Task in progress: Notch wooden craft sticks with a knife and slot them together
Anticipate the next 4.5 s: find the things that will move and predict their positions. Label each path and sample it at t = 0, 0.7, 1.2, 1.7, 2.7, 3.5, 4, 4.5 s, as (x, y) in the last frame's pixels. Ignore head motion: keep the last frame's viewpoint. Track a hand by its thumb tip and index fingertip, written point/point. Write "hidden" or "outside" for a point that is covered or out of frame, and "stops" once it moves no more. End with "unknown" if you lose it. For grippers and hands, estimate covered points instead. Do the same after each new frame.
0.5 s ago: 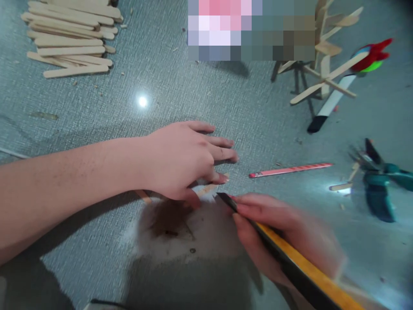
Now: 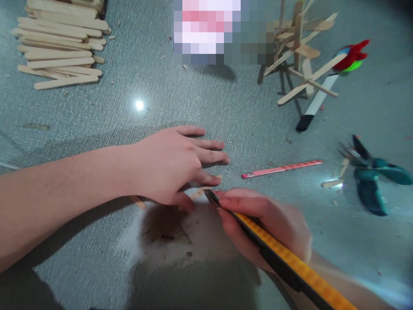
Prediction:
yellow and black utility knife: (277, 253) (322, 258) (341, 256) (301, 244) (286, 239) (278, 237) (280, 238) (281, 240)
wooden craft stick: (201, 192) (211, 172) (215, 173) (217, 165) stops
left hand: (190, 209)/(218, 185) (205, 179)/(191, 179) (201, 190)/(198, 183) (207, 179)/(194, 178) (197, 175)/(189, 179) (197, 184)/(191, 182) (200, 185)/(193, 181) (200, 180)/(197, 175)
right hand: (224, 207)/(220, 210) (250, 218)/(259, 212) (254, 203)/(256, 194) (234, 194)/(238, 185) (228, 191)/(231, 182) (224, 191)/(224, 182) unknown

